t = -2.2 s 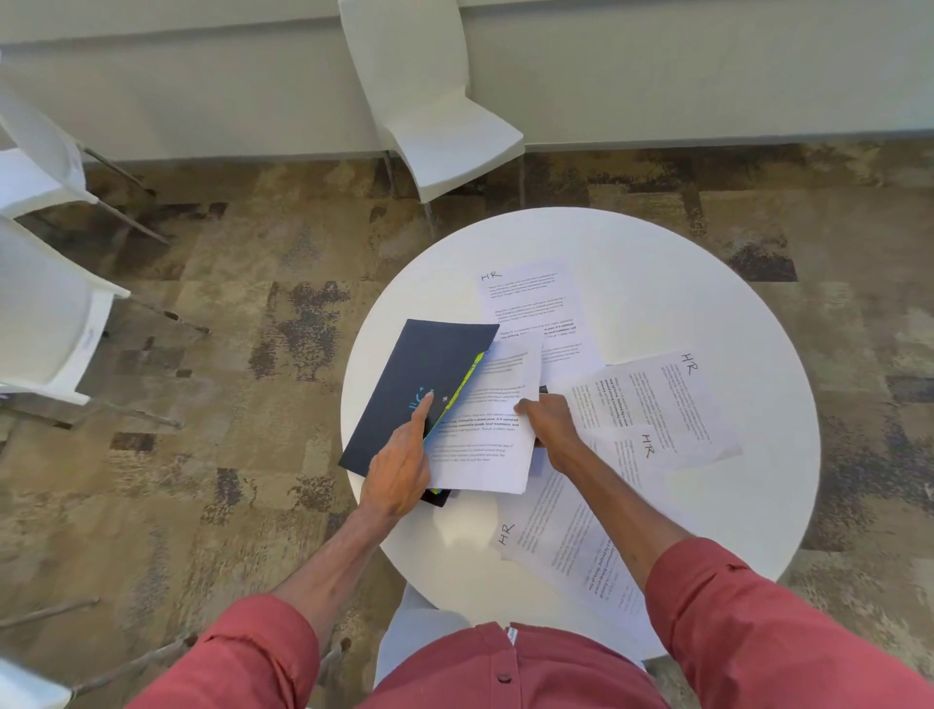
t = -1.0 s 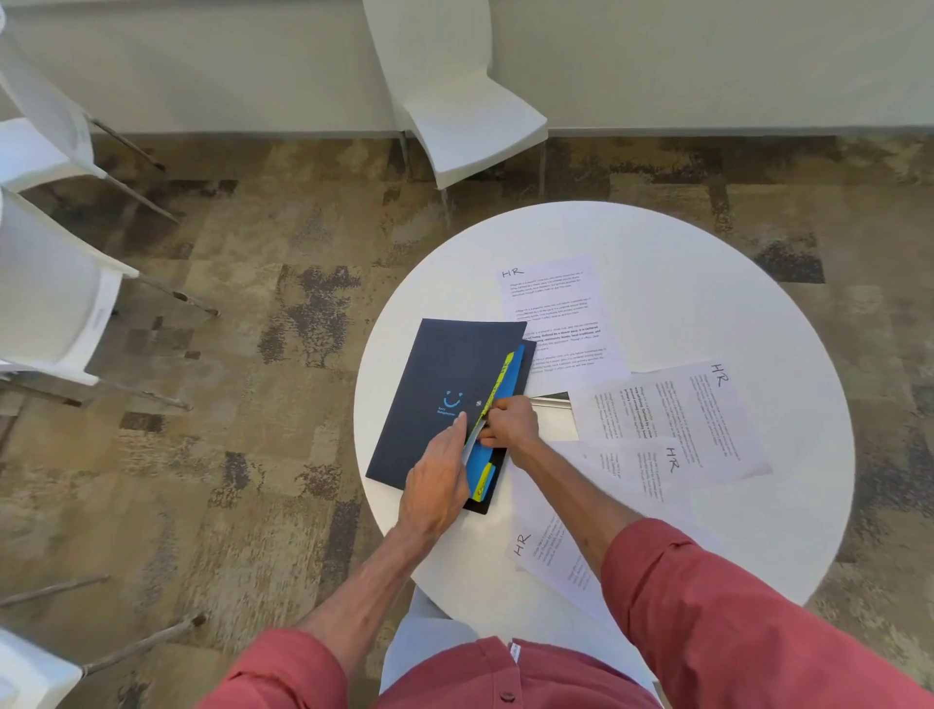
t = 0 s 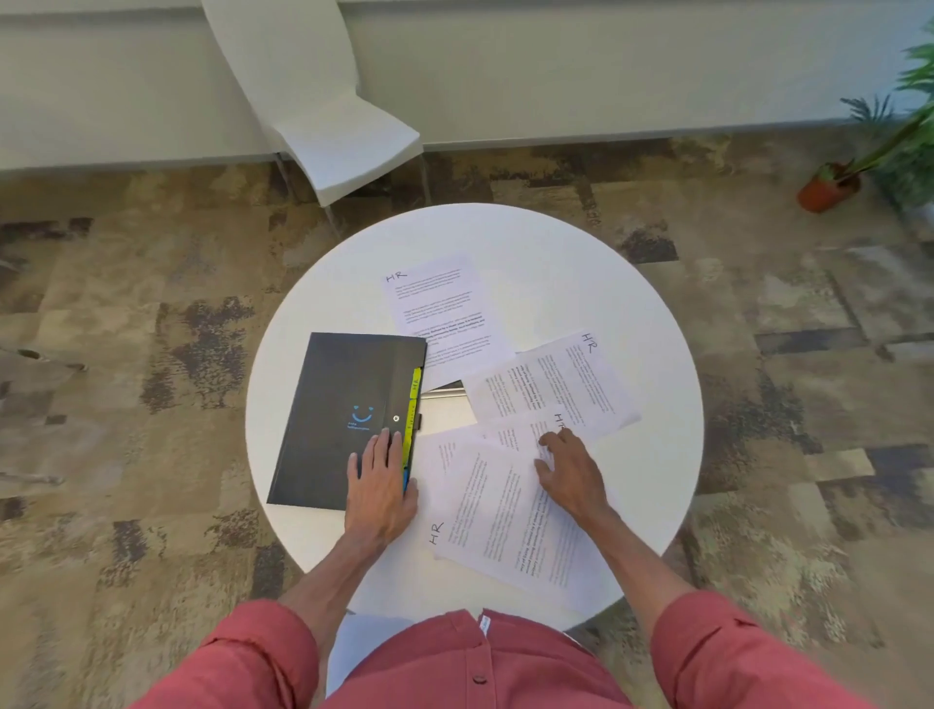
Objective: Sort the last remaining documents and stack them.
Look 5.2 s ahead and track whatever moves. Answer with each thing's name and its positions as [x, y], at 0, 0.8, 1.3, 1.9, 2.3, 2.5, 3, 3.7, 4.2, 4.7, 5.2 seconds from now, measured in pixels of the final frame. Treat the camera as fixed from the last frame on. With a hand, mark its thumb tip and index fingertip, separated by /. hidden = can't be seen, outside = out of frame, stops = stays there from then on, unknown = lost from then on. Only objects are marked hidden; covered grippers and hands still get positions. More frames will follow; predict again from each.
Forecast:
printed sheet marked HR: [514, 522] [524, 531] [511, 443] [449, 490] [434, 492] [439, 497] [445, 508] [440, 482] hidden hidden hidden
printed sheet marked HR: [499, 450] [499, 450] [513, 465] [528, 481] [522, 493] [523, 482] [516, 474] [549, 444] [468, 476] [444, 485] [445, 476]
printed sheet marked HR: [552, 392] [552, 392] [552, 392] [552, 392] [552, 392] [552, 392] [552, 392] [552, 392] [552, 392] [553, 409] [565, 429]
left hand: [408, 486]/[393, 443] [444, 521]/[465, 501] [465, 467]/[448, 445] [420, 488]/[424, 476] [406, 489]/[410, 479] [410, 496]/[414, 484] [414, 501]/[420, 492] [411, 480]/[414, 467] [424, 448]/[435, 446] [407, 476]/[412, 457] [410, 468]/[414, 451]
right hand: [542, 466]/[544, 454] [544, 483]/[542, 469] [559, 454]/[556, 446] [548, 498]/[586, 481] [569, 489]/[581, 466] [568, 463]/[580, 465] [534, 506]/[537, 498] [577, 439]/[570, 427] [503, 453]/[512, 443] [568, 439]/[646, 441] [569, 462]/[646, 442]

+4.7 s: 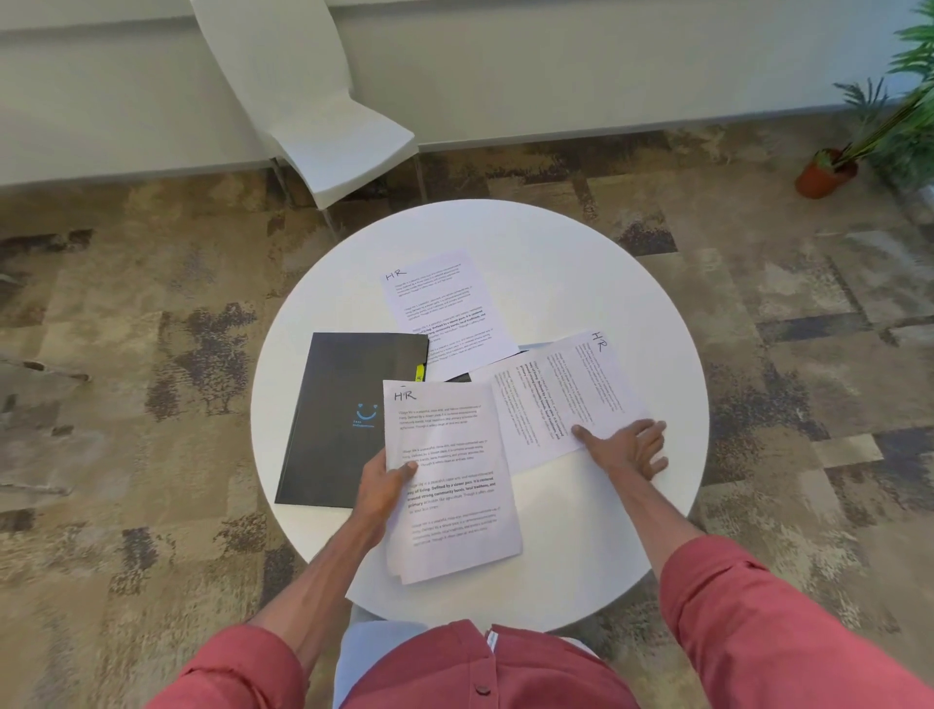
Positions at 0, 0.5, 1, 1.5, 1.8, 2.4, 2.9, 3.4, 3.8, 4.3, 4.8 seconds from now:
printed sheet marked HR: [556, 401] [577, 408] [581, 444] [588, 472] [581, 469] [509, 447] [398, 390] [344, 357] [355, 356] [340, 330] [344, 322]
left hand: [412, 471]/[416, 452] [415, 463]/[419, 446] [422, 475]/[425, 459] [422, 480]/[424, 466] [419, 480]/[421, 468] [427, 463]/[429, 458] [409, 430]/[418, 430] [368, 448]/[370, 434] [374, 445]/[376, 430] [365, 436]/[367, 422] [357, 437]/[357, 426]
right hand: [572, 429]/[650, 428] [574, 452]/[650, 430] [589, 462]/[639, 455] [597, 482]/[644, 456] [622, 469]/[621, 459] [556, 435]/[565, 435] [490, 432]/[495, 416] [473, 388]/[470, 351] [498, 398]/[495, 361] [489, 345]/[521, 334] [499, 346]/[514, 329]

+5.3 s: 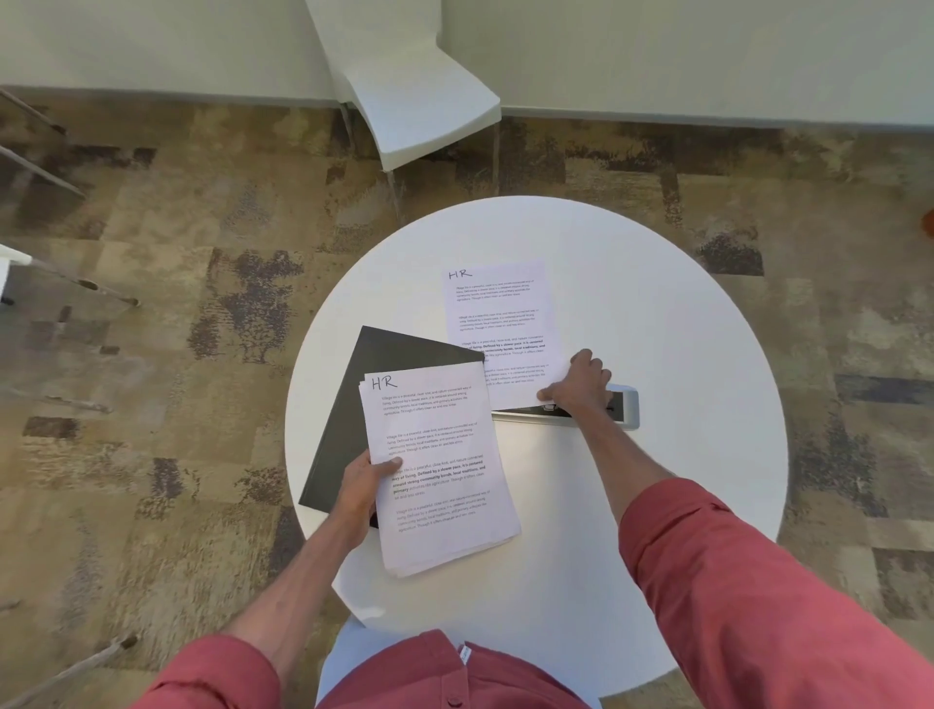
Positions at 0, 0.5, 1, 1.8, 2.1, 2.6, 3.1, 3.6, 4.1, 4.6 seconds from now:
printed sheet marked HR: [439, 463] [431, 464] [452, 474] [480, 515] [465, 530] hidden hidden hidden hidden hidden
printed sheet marked HR: [504, 333] [507, 335] [555, 399] [549, 475] [540, 489] [528, 516] [549, 464] [560, 458] [559, 449] [536, 492]
left hand: [402, 466]/[404, 450] [395, 466]/[396, 451] [414, 471]/[417, 454] [449, 508]/[454, 484] [469, 521]/[475, 493] [491, 508]/[494, 492] [494, 473]/[502, 462] [502, 471]/[508, 448] [503, 466]/[503, 443] [489, 493]/[494, 467]
right hand: [541, 400]/[578, 369] [561, 378]/[567, 377] [590, 417]/[600, 420] [589, 489]/[581, 478] [575, 508]/[582, 485] [560, 533]/[564, 504] [601, 498]/[593, 463] [605, 497]/[611, 467] [607, 498]/[608, 476] [593, 499]/[585, 497]

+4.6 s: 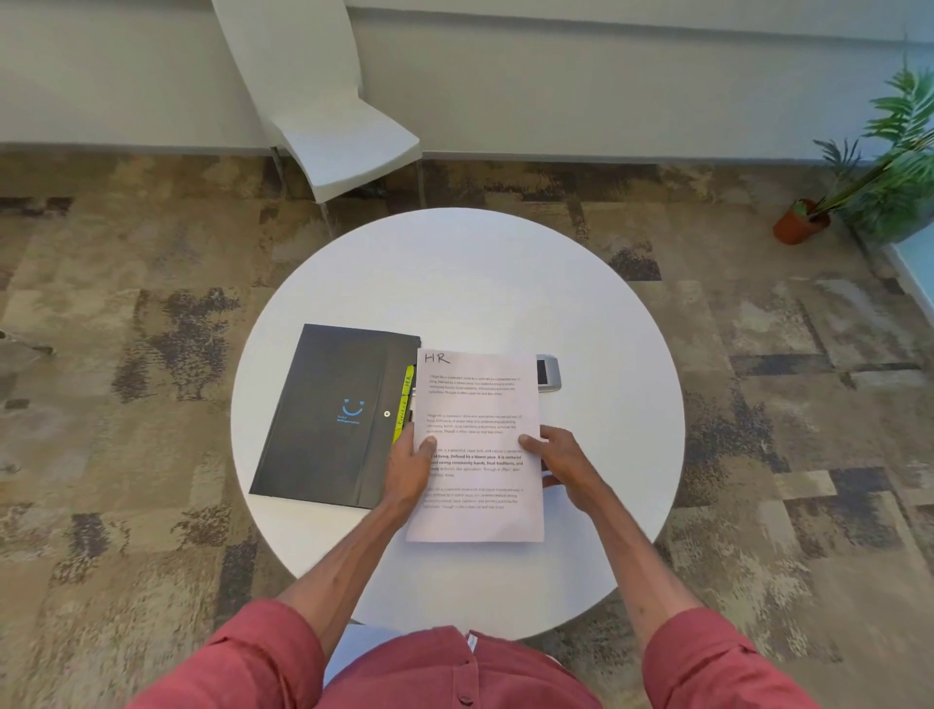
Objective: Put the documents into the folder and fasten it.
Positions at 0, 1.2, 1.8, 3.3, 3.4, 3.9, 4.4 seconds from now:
dark folder with smiley logo: [339, 415] [341, 414] [335, 417] [346, 422] [347, 422] [357, 426] [357, 426]
printed sheet marked HR: [476, 444] [492, 432] [453, 423] [396, 411] [392, 409] stops
left hand: [432, 442]/[436, 424] [379, 434]/[373, 396] [355, 433]/[359, 409] [371, 437]/[374, 407] [372, 437]/[375, 407] [381, 445]/[385, 415] [374, 440]/[371, 416]
right hand: [523, 436]/[517, 439] [534, 435]/[527, 431] [494, 413]/[484, 410] [419, 408]/[418, 416] [416, 406]/[420, 417] [417, 395]/[420, 412] [430, 445]/[432, 416]

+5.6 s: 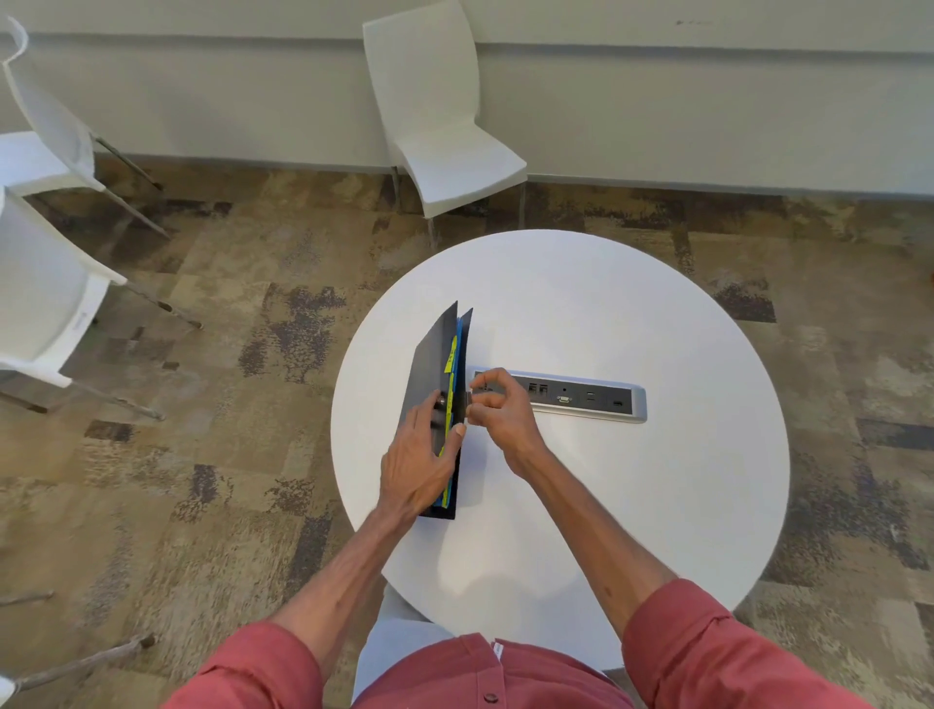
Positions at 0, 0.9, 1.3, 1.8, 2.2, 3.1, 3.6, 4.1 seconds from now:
dark folder with smiley logo: [435, 405] [440, 421] [477, 447] [510, 487] [509, 498] stops
left hand: [458, 423]/[436, 391] [476, 431]/[458, 403] [505, 490]/[502, 443] [514, 553]/[527, 495] [520, 556]/[528, 497] [528, 546]/[543, 498] [528, 539]/[545, 494] [502, 521]/[504, 469]
right hand: [476, 419]/[473, 395] [497, 417]/[497, 404] [549, 455]/[547, 444] [578, 506]/[575, 495] [578, 522]/[569, 510] [572, 543]/[563, 508] [571, 536]/[562, 520] [560, 509]/[565, 481]

